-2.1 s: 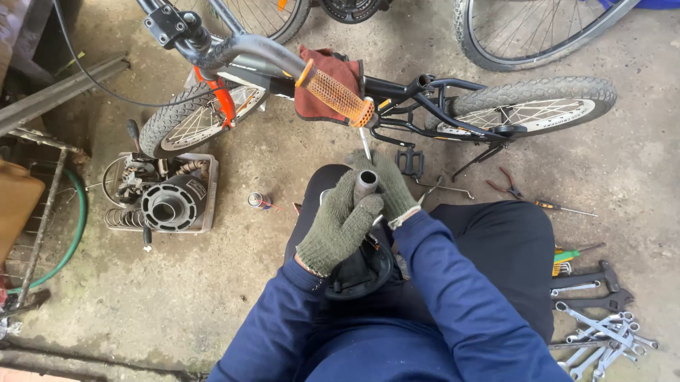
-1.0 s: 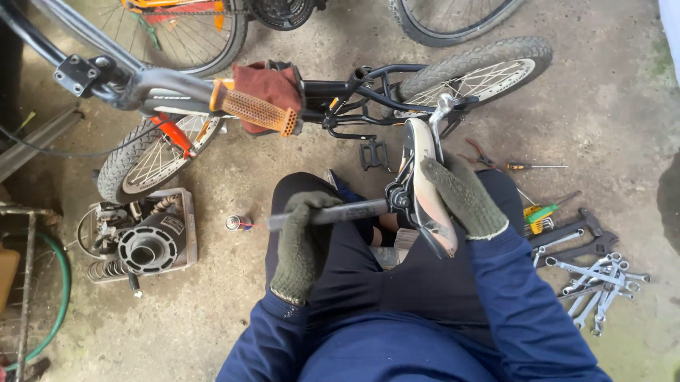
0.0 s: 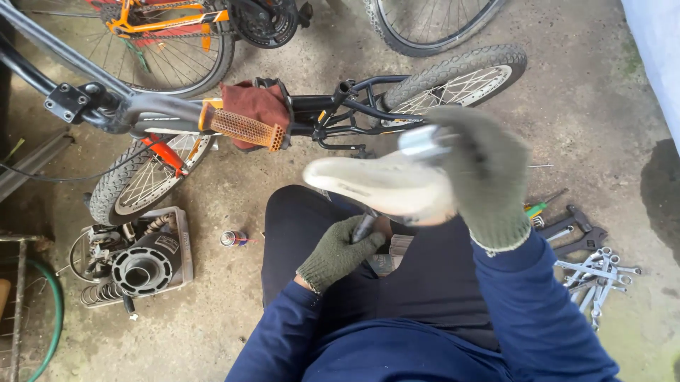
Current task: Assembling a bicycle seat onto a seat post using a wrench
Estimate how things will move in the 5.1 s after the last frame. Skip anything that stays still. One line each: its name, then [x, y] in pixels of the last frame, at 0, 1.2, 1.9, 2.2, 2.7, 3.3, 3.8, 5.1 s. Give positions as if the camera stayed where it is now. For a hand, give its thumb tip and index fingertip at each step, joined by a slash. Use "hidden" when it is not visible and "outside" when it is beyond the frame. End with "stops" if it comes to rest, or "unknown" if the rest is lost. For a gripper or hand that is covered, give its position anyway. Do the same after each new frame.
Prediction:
white bicycle saddle with metal seat post: [382, 191] [371, 139] [356, 135] [360, 148] [351, 194] [311, 230] [296, 253] [309, 263]
silver offset ring wrench: [430, 143] [447, 197] [444, 200] [464, 205] [426, 200] [376, 237] [363, 262] [376, 265]
left hand: [390, 238]/[383, 228] [382, 210]/[386, 214] [373, 209]/[380, 215] [372, 217]/[378, 216] [348, 266]/[347, 267] [288, 246]/[279, 234] [280, 227]/[292, 223] [288, 229]/[301, 224]
right hand: [449, 129]/[439, 116] [434, 192]/[426, 199] [430, 192]/[421, 191] [453, 181]/[434, 188] [400, 218]/[400, 179] [352, 230]/[352, 234] [344, 253]/[341, 264] [339, 256]/[337, 235]

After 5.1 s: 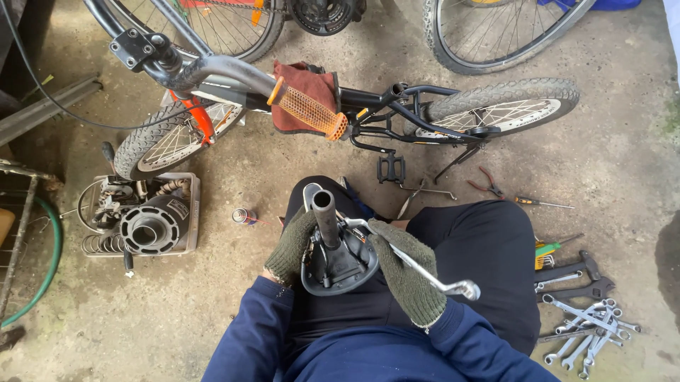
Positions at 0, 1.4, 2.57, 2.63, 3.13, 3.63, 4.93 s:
white bicycle saddle with metal seat post: [334, 246] [336, 255] [337, 258] [336, 260] [334, 263] [322, 264] [326, 242]
silver offset ring wrench: [409, 261] [404, 288] [394, 277] [390, 273] [367, 199] [355, 212] [367, 193]
left hand: [319, 208]/[331, 206] [329, 215]/[326, 211] [345, 253]/[352, 227] [344, 255]/[353, 225] [338, 248]/[342, 229] [314, 178]/[321, 154] [389, 249]/[380, 242]
right hand: [372, 244]/[374, 223] [366, 256]/[361, 264] [382, 268]/[369, 292] [376, 263]/[368, 285] [337, 191]/[336, 188] [348, 213]/[334, 199] [372, 119]/[369, 110]

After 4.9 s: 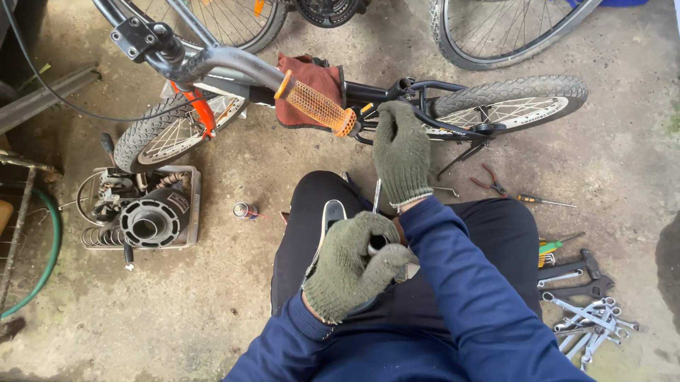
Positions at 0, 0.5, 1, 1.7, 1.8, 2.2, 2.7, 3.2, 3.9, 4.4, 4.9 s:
white bicycle saddle with metal seat post: [338, 244] [342, 241] [349, 235] [361, 274] [365, 280] [359, 280] [358, 277] [352, 273] [355, 276] [352, 280] [366, 290]
silver offset ring wrench: [377, 193] [373, 219] [377, 219] [381, 207] [378, 204] [421, 194] [430, 257] [413, 278] [404, 293] [396, 295] [429, 248]
left hand: [403, 253]/[393, 246] [395, 295]/[387, 279] [407, 294]/[397, 275] [396, 245]/[394, 236] [405, 249]/[399, 237] [389, 193]/[379, 196] [390, 182]/[379, 184] [372, 196]/[367, 193] [380, 174]/[369, 182] [374, 177]/[360, 180] [416, 222]/[400, 219]
right hand: [385, 118]/[381, 109] [370, 168]/[373, 177] [366, 194]/[365, 208] [357, 223]/[357, 197] [357, 224]/[357, 205] [412, 180]/[410, 181] [416, 247]/[401, 249] [392, 270]/[385, 271] [391, 270]/[390, 274] [391, 245]/[391, 247] [409, 218]/[409, 216]

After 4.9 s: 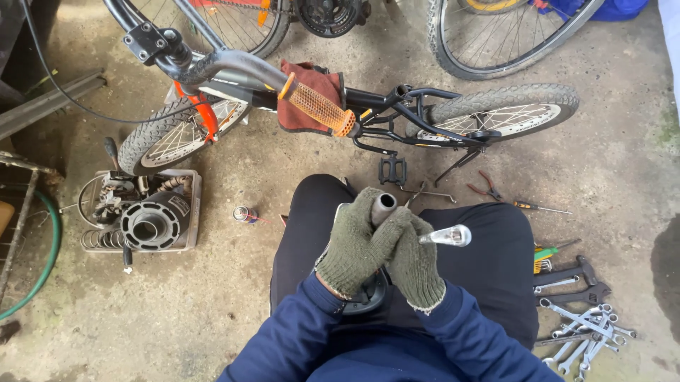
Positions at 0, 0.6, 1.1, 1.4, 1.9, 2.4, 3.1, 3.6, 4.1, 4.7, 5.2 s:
white bicycle saddle with metal seat post: [364, 278] [363, 281] [351, 256] [345, 254] [348, 259] [349, 258] [356, 257] [347, 252] [349, 250] stops
silver offset ring wrench: [425, 239] [423, 245] [406, 199] [387, 198] [379, 231] [377, 239] [400, 211] [417, 235] [402, 263] [394, 269] [394, 261]
left hand: [412, 212]/[396, 210] [392, 212]/[388, 226] [412, 269]/[401, 251] [403, 288]/[389, 267] [394, 306]/[378, 284] [389, 314]/[376, 291] [396, 263]/[382, 254] [343, 189]/[344, 195] [350, 175]/[343, 178] [364, 180]/[355, 176] [358, 173]/[348, 180]
right hand: [405, 210]/[405, 208] [404, 224]/[499, 197] [414, 141]/[406, 125] [390, 144]/[387, 147] [378, 196]/[380, 199] [376, 203]/[384, 207] [391, 204]/[383, 211] [390, 224]/[391, 216] [385, 254]/[385, 239] [361, 267]/[360, 243] [387, 276]/[395, 264]

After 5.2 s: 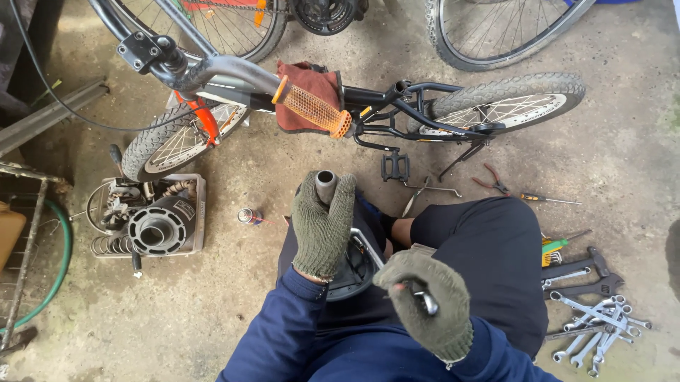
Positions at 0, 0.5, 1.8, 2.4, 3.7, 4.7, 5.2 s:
white bicycle saddle with metal seat post: [348, 260] [347, 264] [338, 274] [319, 273] [324, 275] [337, 265] [339, 263]
silver offset ring wrench: [388, 274] [380, 270] [389, 208] [367, 206] [370, 232] [408, 183] [420, 239]
left hand: [350, 182]/[340, 190] [350, 186]/[340, 193] [392, 239]/[376, 242] [414, 320]/[394, 307] [393, 339]/[368, 337] [354, 229]/[346, 238] [347, 183]/[337, 202]
right hand: [382, 289]/[389, 277] [378, 287]/[379, 276] [368, 186]/[360, 162] [346, 141]/[352, 138] [359, 183]/[368, 180] [389, 184]/[387, 192] [381, 229]/[383, 220]

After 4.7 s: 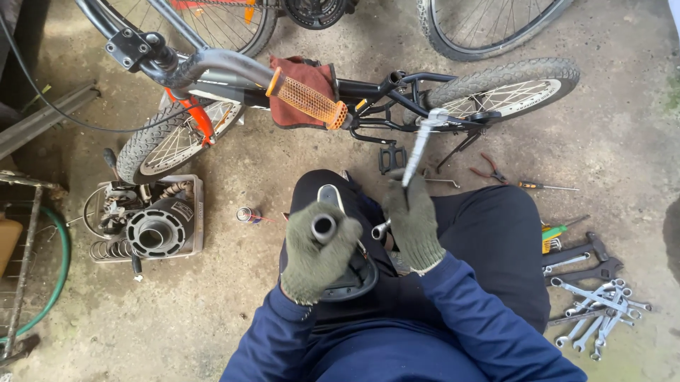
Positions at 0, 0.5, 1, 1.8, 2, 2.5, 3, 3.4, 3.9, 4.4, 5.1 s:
white bicycle saddle with metal seat post: [342, 257] [344, 255] [343, 254] [346, 256] [346, 257] [348, 253] [346, 254] [344, 260] [359, 262] [367, 293] [351, 290]
silver offset ring wrench: [409, 175] [423, 230] [407, 264] [401, 277] [394, 284] [397, 269] [395, 273] [399, 268] [414, 249] [416, 290] [421, 298]
left hand: [358, 221]/[350, 230] [350, 175]/[340, 195] [351, 173]/[338, 190] [355, 172]/[344, 192] [355, 180]/[348, 191] [353, 177]/[346, 185] [360, 178]/[352, 190] [360, 182]/[351, 192] [349, 211]/[350, 215] [361, 292]/[379, 277] [410, 367]/[464, 278]
right hand: [390, 177]/[388, 184] [384, 222]/[385, 212] [374, 249]/[372, 234] [370, 261]/[364, 248] [357, 267]/[353, 252] [397, 282]/[369, 281] [383, 275]/[373, 283] [371, 246]/[353, 234] [446, 233]/[455, 203] [418, 320]/[426, 295] [456, 373]/[430, 307]

